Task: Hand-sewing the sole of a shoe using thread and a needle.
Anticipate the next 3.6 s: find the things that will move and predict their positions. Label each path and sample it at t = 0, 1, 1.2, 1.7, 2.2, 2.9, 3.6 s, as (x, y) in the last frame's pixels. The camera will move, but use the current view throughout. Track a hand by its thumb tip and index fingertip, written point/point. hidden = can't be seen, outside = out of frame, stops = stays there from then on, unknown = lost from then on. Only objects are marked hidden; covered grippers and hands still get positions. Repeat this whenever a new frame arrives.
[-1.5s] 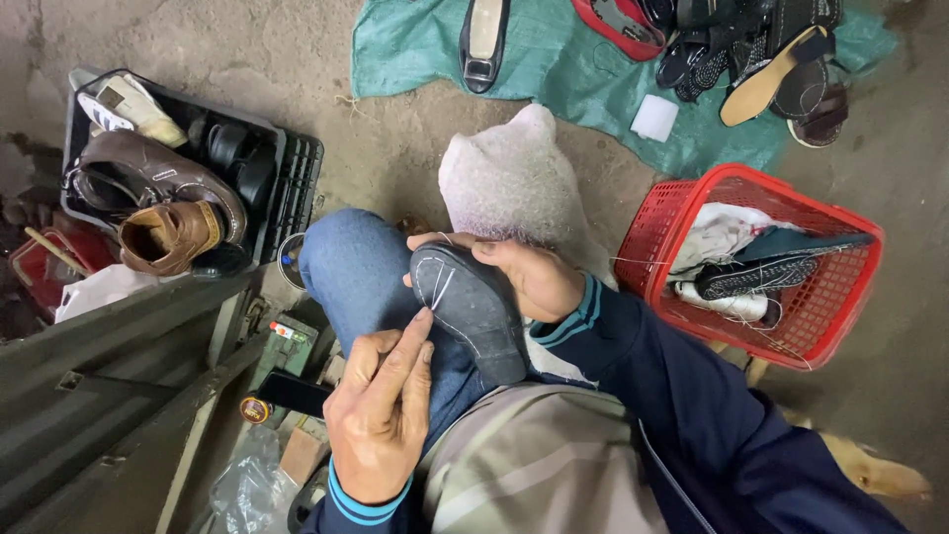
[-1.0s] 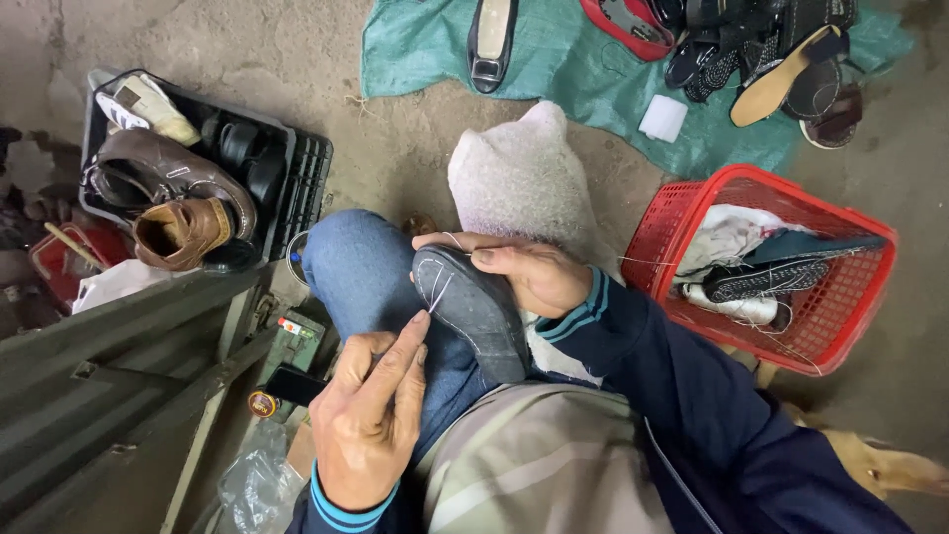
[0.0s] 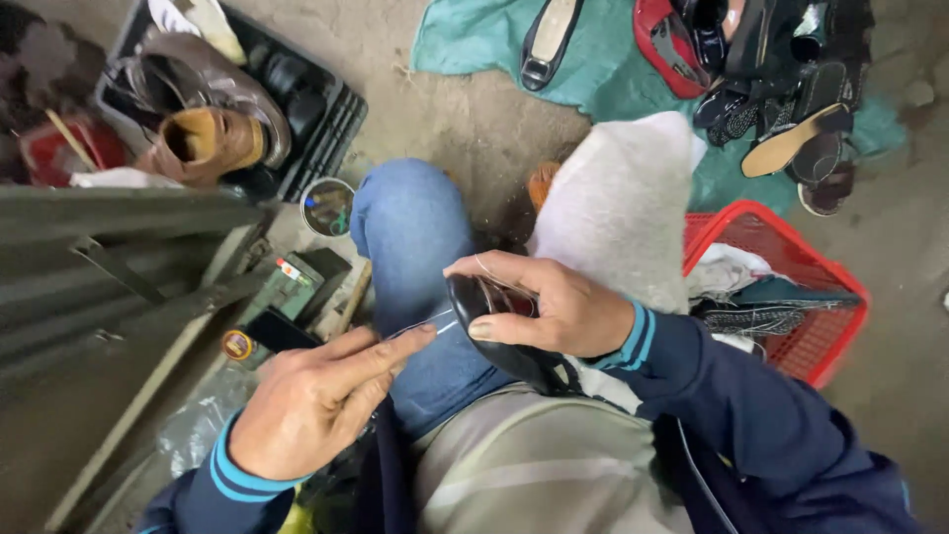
black buckled shoe: (504, 329) (473, 279) (473, 281) (470, 283) (462, 283) (461, 296) (468, 322)
wooden-handled sewing awl: (437, 332) (434, 296) (434, 294) (438, 296) (422, 303) (399, 319) (377, 333)
white sewing thread: (423, 320) (452, 253) (453, 254) (452, 256) (448, 256) (440, 262) (519, 286)
left hand: (384, 378)/(424, 334) (380, 335)/(432, 297) (385, 334)/(434, 297) (388, 342)/(436, 300) (379, 340)/(418, 309) (381, 336)/(414, 317) (375, 354)/(390, 329)
right hand: (487, 333)/(454, 283) (463, 300)/(431, 263) (462, 303)/(432, 264) (461, 306)/(432, 267) (452, 305)/(427, 262) (445, 317)/(420, 269) (631, 251)/(626, 246)

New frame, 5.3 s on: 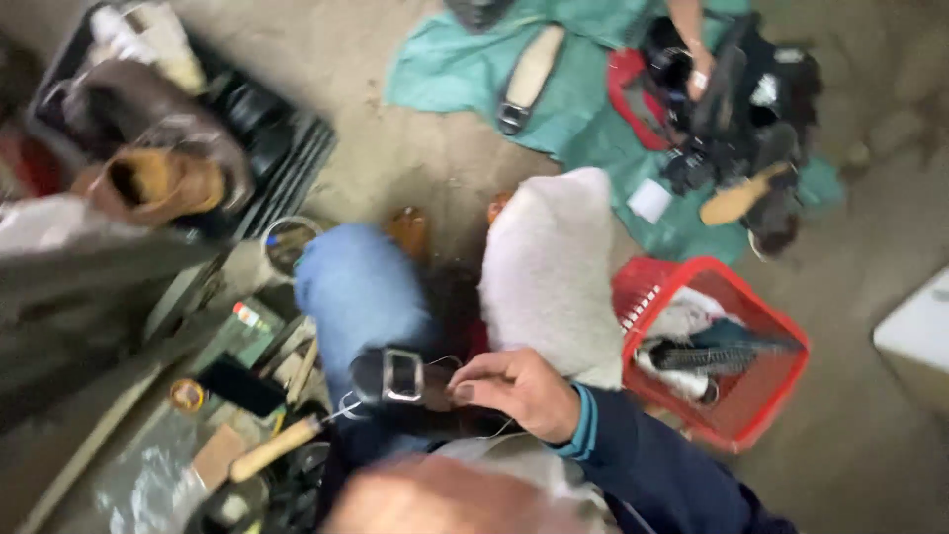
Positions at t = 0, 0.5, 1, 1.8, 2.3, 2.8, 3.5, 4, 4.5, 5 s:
black buckled shoe: (418, 389) (439, 394) (434, 400) (426, 399) (425, 396) (423, 385) (434, 384) (433, 387) (451, 362) (433, 358)
wooden-handled sewing awl: (282, 445) (322, 415) (313, 421) (319, 428) (327, 421) (340, 411) (270, 401) (217, 393) (365, 361) (351, 394)
white sewing thread: (442, 360) (374, 407) (469, 412) (467, 429) (463, 428) (362, 399) (371, 392) (315, 379) (394, 355) (394, 346)
right hand: (466, 393)/(454, 394) (469, 397)/(450, 395) (451, 390)/(435, 395) (441, 405)/(415, 398) (449, 408)/(411, 396) (450, 413)/(438, 406) (456, 393)/(446, 389) (457, 381)/(446, 379) (561, 392)/(541, 370) (423, 387)/(392, 308)

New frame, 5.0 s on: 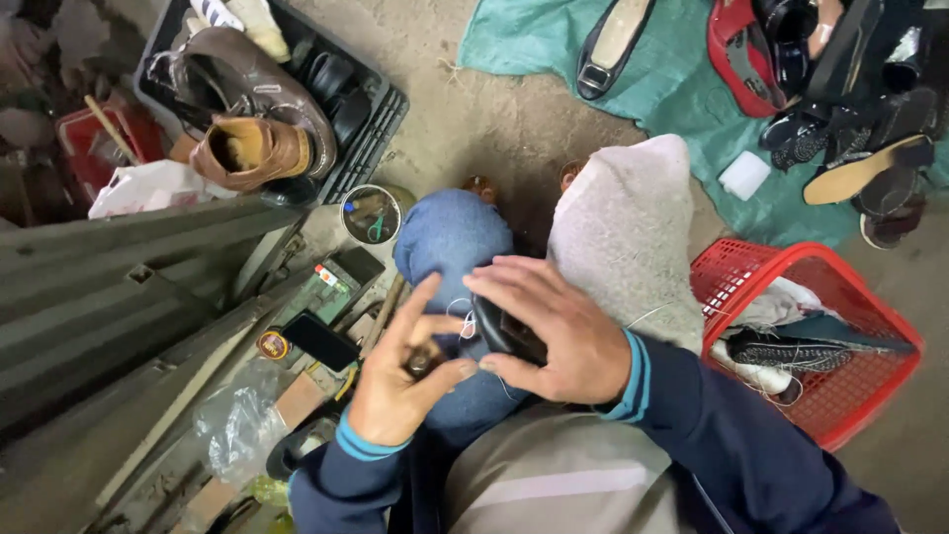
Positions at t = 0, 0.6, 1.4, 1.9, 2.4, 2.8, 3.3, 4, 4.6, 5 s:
black buckled shoe: (507, 335) (532, 320) (519, 333) (532, 337) (557, 338) (559, 338) (519, 329) (550, 325) (549, 337) (549, 338)
wooden-handled sewing awl: (420, 359) (420, 359) (310, 396) (354, 362) (398, 353) (430, 346) (426, 367) (401, 359) (456, 322) (493, 297)
white sewing thread: (463, 317) (459, 305) (442, 344) (447, 314) (487, 297) (482, 298) (468, 310) (483, 325) (479, 301) (588, 337)
left hand: (466, 377)/(436, 286) (451, 337)/(448, 325) (365, 372)/(353, 413) (398, 335)/(395, 329) (507, 326)/(468, 279) (464, 330)/(464, 313) (459, 345)/(433, 384) (429, 370)/(436, 366) (423, 321)/(408, 280) (528, 289)/(535, 266)
right hand: (493, 363)/(471, 280) (516, 355)/(491, 275) (500, 360)/(476, 301) (576, 361)/(565, 312) (687, 379)/(673, 362) (583, 340)/(597, 286) (493, 334)/(493, 271) (524, 343)/(529, 277) (600, 376)/(576, 342) (677, 369)/(660, 350)

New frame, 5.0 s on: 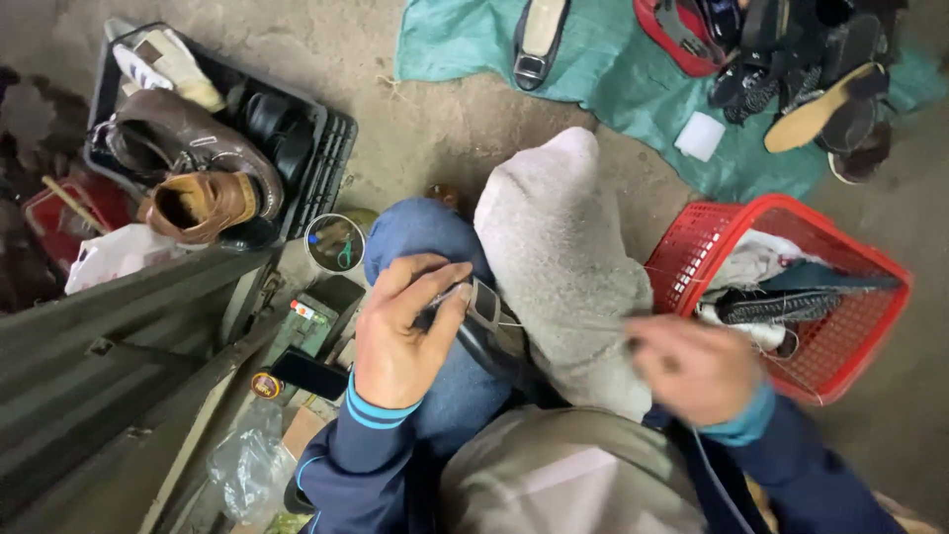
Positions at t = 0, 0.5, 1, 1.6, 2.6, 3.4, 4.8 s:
black buckled shoe: (495, 335) (498, 331) (501, 325) (500, 322) (536, 345) (541, 345) (486, 344)
wooden-handled sewing awl: (433, 304) (359, 366) (397, 338) (436, 308) (399, 353) (498, 344) (431, 363)
white sewing thread: (541, 326) (429, 317) (397, 219) (416, 217) (424, 299) (451, 297) (392, 256)
left hand: (467, 290)/(471, 266) (411, 354)/(401, 361) (469, 293)/(443, 248) (477, 288)/(472, 259) (420, 376)/(412, 323) (483, 393)/(494, 359) (384, 404)/(425, 371)
right hand: (641, 343)/(622, 327) (599, 351)/(579, 363) (531, 345)/(521, 327) (560, 376)/(530, 342) (567, 319)/(489, 274) (566, 302)/(489, 263) (474, 364)/(440, 305)

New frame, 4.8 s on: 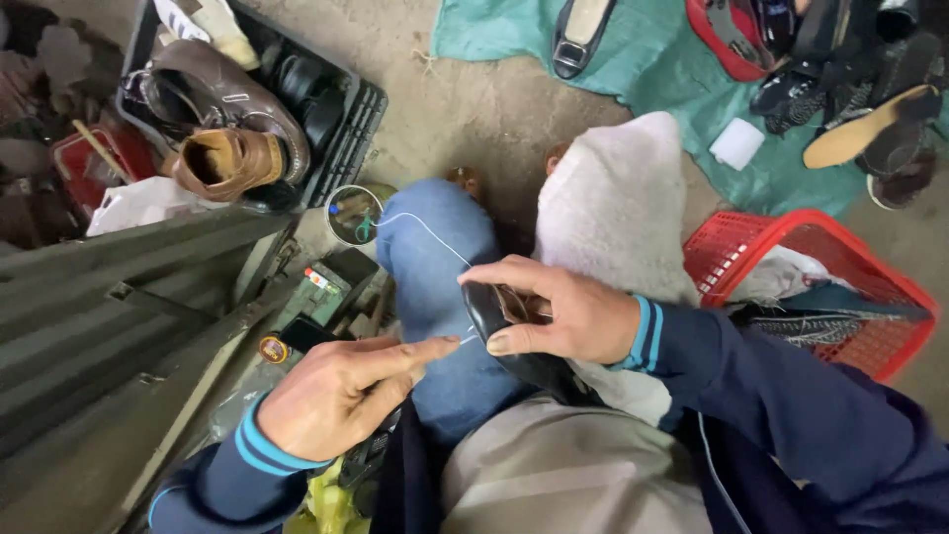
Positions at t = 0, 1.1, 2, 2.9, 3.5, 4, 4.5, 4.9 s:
black buckled shoe: (512, 329) (507, 312) (501, 314) (500, 351) (493, 351) (496, 355) (487, 345) (481, 339)
wooden-handled sewing awl: (457, 344) (465, 326) hidden (419, 356) (408, 361) stops
white sewing thread: (427, 230) (420, 231) (413, 230) (459, 261) (539, 339) (515, 355) (499, 330) (513, 345)
left hand: (407, 382)/(450, 351) (407, 371)/(457, 336) (415, 368)/(452, 334) (396, 391)/(425, 355) (394, 395)/(409, 364) (398, 393)/(414, 359) (397, 388)/(417, 358) (403, 381)/(424, 357)
right hand: (498, 349)/(467, 287) (496, 339)/(464, 285) (489, 338)/(461, 284) (557, 342)/(543, 317) (598, 367)/(577, 340) (554, 369)/(548, 359) (515, 337)/(499, 340) (504, 330)/(483, 329)

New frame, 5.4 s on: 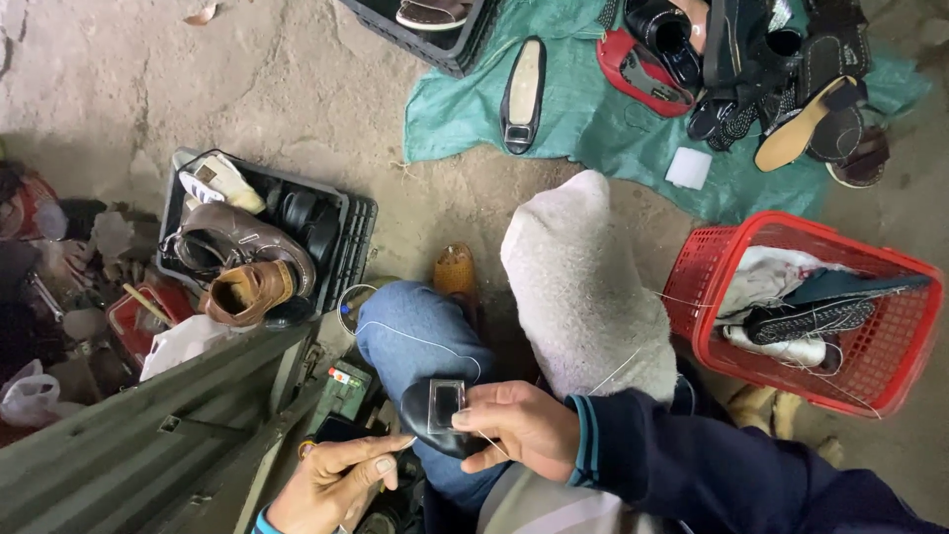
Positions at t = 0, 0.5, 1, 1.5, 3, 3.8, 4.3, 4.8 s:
black buckled shoe: (451, 418) (452, 417) (454, 417) (453, 422) (465, 405) (489, 387) (457, 390) (482, 398)
wooden-handled sewing awl: (403, 442) (405, 442) (408, 442) (404, 449) hidden (362, 406) (386, 390) (346, 386)
white sewing thread: (492, 442) (494, 446) (497, 444) (497, 450) (370, 341) (394, 393) (410, 373) (498, 396)
left hand: (387, 465)/(410, 449) (385, 462)/(410, 446) (386, 455)/(411, 444) (390, 463)/(417, 449) (414, 426)/(403, 408) (400, 410)/(347, 424) (419, 386)/(405, 350) (380, 376)/(374, 344)
right hand: (464, 418)/(446, 421) (461, 429)/(446, 427) (461, 424)/(448, 427) (459, 430)/(434, 426) (490, 416)/(478, 408) (519, 389)/(500, 383) (520, 423)/(498, 418) (599, 369)/(588, 348)

